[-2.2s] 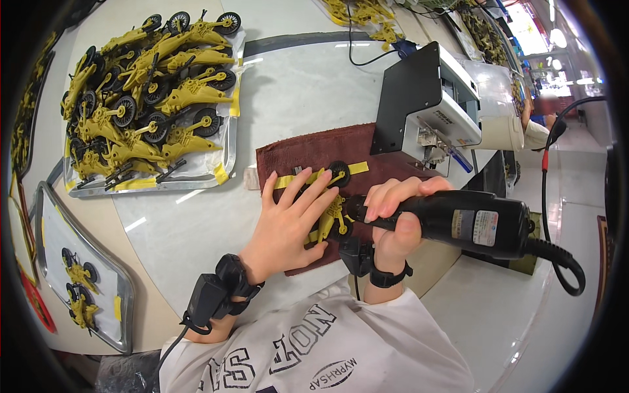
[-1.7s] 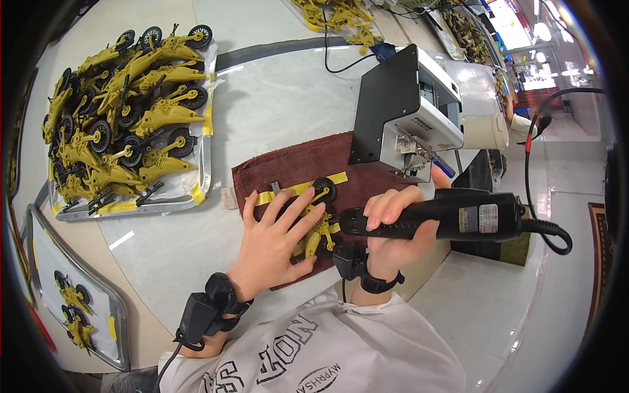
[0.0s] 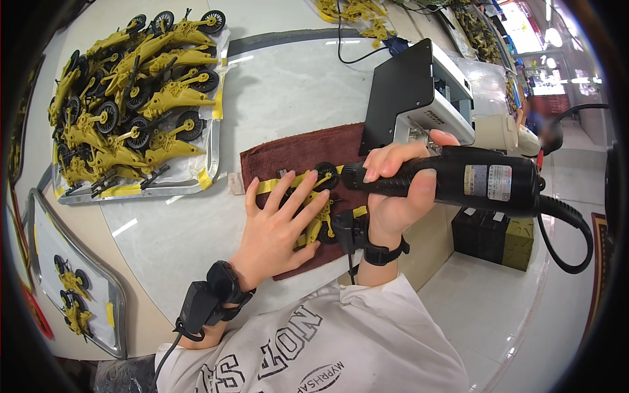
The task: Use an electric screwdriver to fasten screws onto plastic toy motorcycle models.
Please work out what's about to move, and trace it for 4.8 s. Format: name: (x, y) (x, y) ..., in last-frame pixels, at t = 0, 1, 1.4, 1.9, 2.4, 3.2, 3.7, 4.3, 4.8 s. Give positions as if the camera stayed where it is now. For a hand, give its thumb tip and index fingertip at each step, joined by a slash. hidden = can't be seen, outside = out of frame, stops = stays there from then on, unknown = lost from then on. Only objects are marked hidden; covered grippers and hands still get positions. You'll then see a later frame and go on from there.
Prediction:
black electric screwdriver: (447, 179) (513, 183) (463, 264) (433, 268) (434, 275) (425, 299) (401, 291) (428, 273) (473, 257)
yellow toy motorcycle: (316, 211) (316, 211) (316, 211) (316, 211) (316, 211) (316, 211) (316, 211) (321, 218) (214, 241)
right hand: (431, 179)/(435, 128) (527, 167)/(528, 147) (467, 284)/(472, 221) (411, 282)/(427, 221) (382, 284)/(416, 242) (393, 334)/(442, 260) (360, 306)/(392, 240) (444, 293)/(451, 220) (529, 279)/(537, 227)

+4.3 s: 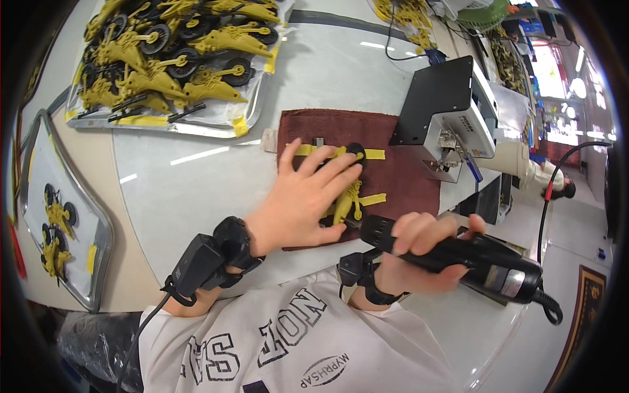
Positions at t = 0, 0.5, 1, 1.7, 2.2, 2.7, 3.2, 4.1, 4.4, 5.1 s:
black electric screwdriver: (454, 255) (485, 255) (474, 236) (471, 245) (486, 249) (522, 191) (480, 226) (457, 175) (460, 196) (509, 200)
yellow toy motorcycle: (346, 195) (237, 193) (68, 224) stops
yellow toy motorcycle: (128, 49) (128, 49) (128, 49) (295, 155) (340, 184) stops
left hand: (338, 226)/(358, 169) (230, 225)/(219, 156) (121, 116)/(68, 67) (273, 193)/(292, 111) (334, 221)/(353, 177) (329, 220)/(351, 178) (326, 217)/(341, 161) (326, 213)/(347, 153) (325, 212)/(346, 156) (329, 214)/(348, 159)
right hand: (468, 276)/(479, 208) (533, 282)/(543, 236) (501, 239)/(500, 195) (489, 250)/(488, 214) (504, 256)/(508, 219) (530, 173)/(537, 162) (487, 238)/(501, 177) (386, 164)/(426, 119) (394, 177)/(436, 141) (512, 187)/(522, 166)

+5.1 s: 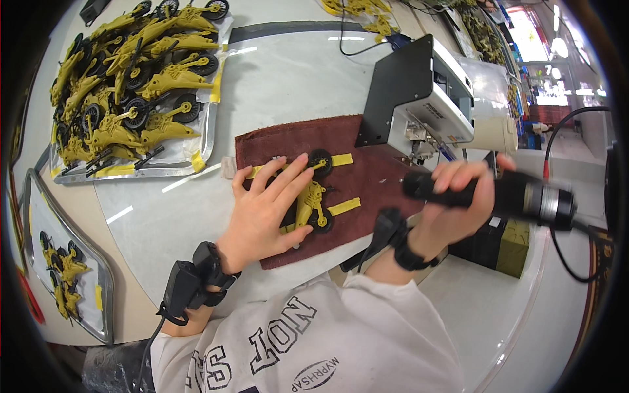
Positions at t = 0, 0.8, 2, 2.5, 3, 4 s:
black electric screwdriver: (489, 194) (434, 140) (511, 175) (450, 257) (428, 208) (521, 186)
right hand: (490, 180)/(502, 152) (386, 127)/(411, 95) (506, 146)/(522, 141) (432, 254)/(476, 199) (382, 191)/(422, 152) (526, 160)/(541, 151)

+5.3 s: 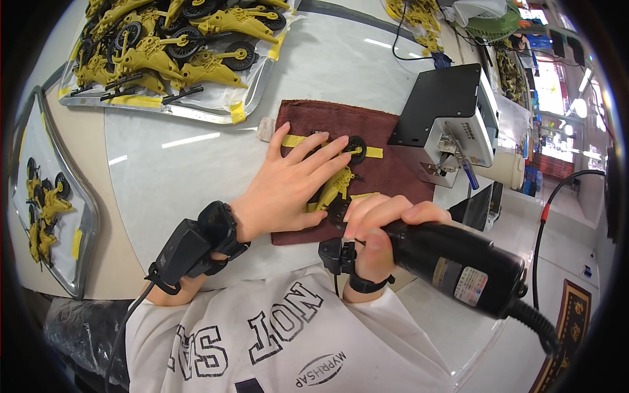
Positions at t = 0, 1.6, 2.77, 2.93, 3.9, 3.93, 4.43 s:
black electric screwdriver: (434, 253) (444, 248) (470, 258) (473, 252) (465, 251) stops
yellow toy motorcycle: (336, 184) (336, 184) (341, 178) (288, 175) (60, 243) stops
yellow toy motorcycle: (157, 57) (157, 57) (157, 57) (157, 57) (112, 62) (109, 59) (328, 180)
left hand: (321, 210)/(346, 158) (315, 212)/(346, 156) (338, 191)/(367, 149) (264, 189)/(262, 128) (143, 71)/(94, 32) (148, 74)/(92, 30) (321, 216)/(348, 168)
right hand: (357, 234)/(405, 216) (413, 230)/(446, 206) (499, 286)/(505, 222) (499, 277)/(503, 215) (484, 267)/(486, 222) (483, 267)/(484, 222) (487, 268)/(486, 217)

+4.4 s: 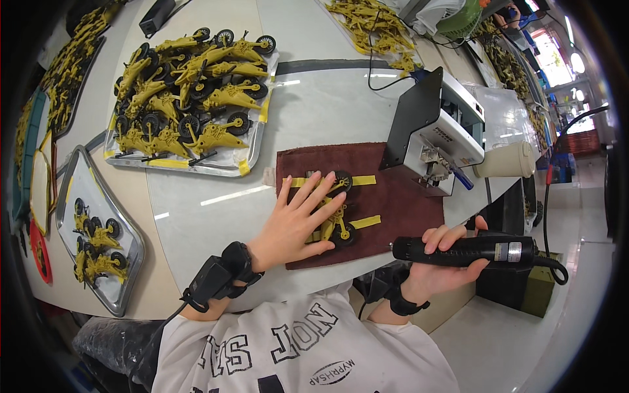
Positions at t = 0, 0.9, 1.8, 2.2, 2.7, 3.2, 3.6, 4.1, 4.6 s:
black electric screwdriver: (464, 252) (509, 181) (509, 184) (436, 248) (430, 211) (395, 189) (408, 223) (508, 182) (445, 192)
left hand: (328, 243)/(342, 198) (327, 244)/(335, 191) (327, 245)/(335, 193) (327, 245)/(335, 192) (325, 244)/(330, 182) (325, 242)/(333, 188) stops
right hand: (489, 266)/(482, 215) (527, 176)/(520, 151) (533, 187)/(519, 158) (453, 294)/(453, 196) (451, 267)/(445, 156) (374, 216)/(384, 150) (393, 242)/(396, 163) (529, 176)/(516, 150) (463, 211)/(450, 142)

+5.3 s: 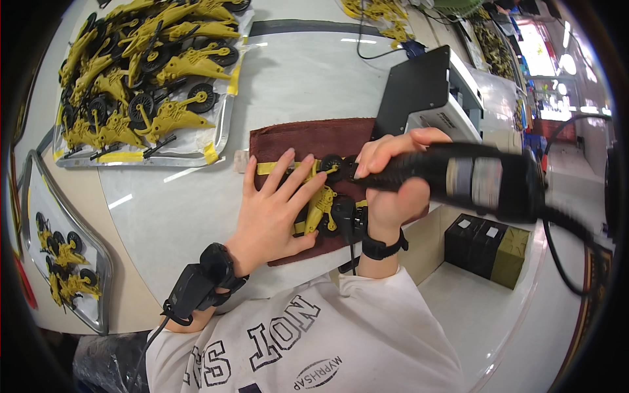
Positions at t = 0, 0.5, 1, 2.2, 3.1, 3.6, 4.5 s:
black electric screwdriver: (447, 177) (515, 191) (453, 261) (520, 204) (439, 276) (431, 267) (511, 208)
right hand: (436, 202)/(434, 130) (536, 192)/(523, 158) (453, 308)/(468, 210) (543, 214)/(538, 172) (436, 317)/(453, 231) (409, 296)/(429, 229) (533, 208)/(530, 175)

